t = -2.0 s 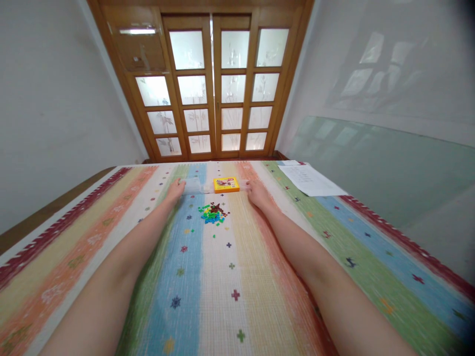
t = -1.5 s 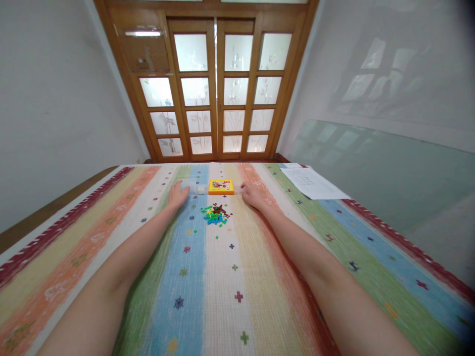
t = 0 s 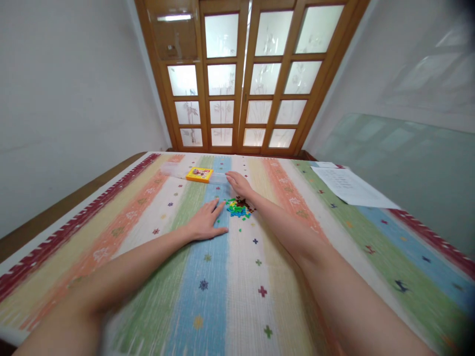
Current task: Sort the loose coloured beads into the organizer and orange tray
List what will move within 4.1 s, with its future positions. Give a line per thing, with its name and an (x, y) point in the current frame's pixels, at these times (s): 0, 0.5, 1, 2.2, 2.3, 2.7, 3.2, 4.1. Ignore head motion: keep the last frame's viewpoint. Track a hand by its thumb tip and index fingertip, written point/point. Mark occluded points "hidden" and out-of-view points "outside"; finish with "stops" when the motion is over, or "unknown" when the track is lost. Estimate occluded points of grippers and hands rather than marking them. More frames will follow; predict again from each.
pile of coloured beads: (239, 208) (245, 211) (248, 209) hidden hidden hidden hidden (203, 192)
left hand: (227, 231)/(226, 204) (254, 233)/(252, 202) (261, 215)/(256, 203) (253, 205)/(251, 205) (253, 204)/(251, 205) (250, 203)/(249, 204) (229, 197)/(228, 199) (209, 192)/(209, 190)
right hand: (227, 177)/(224, 175) (265, 189)/(257, 193) (266, 189)/(258, 193) stops

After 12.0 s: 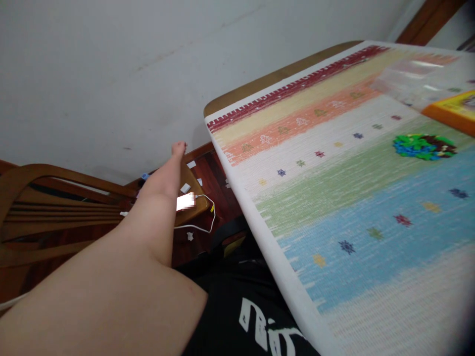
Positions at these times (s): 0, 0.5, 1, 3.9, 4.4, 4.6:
pile of coloured beads: (423, 146) (423, 146) (423, 146) (461, 114) (447, 118) (449, 120)

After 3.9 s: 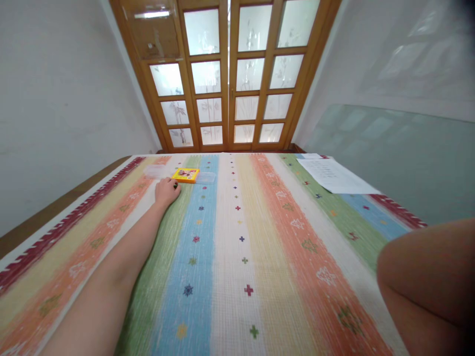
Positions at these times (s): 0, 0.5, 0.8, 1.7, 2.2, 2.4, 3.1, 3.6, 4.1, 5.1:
left hand: (180, 186)/(178, 186) (180, 190)/(178, 187) (180, 190)/(180, 187) (182, 190)/(181, 188) (181, 189)/(179, 189) (180, 189)/(177, 187) (180, 190)/(180, 189) (223, 210)/(222, 197) (229, 215)/(227, 198) unknown

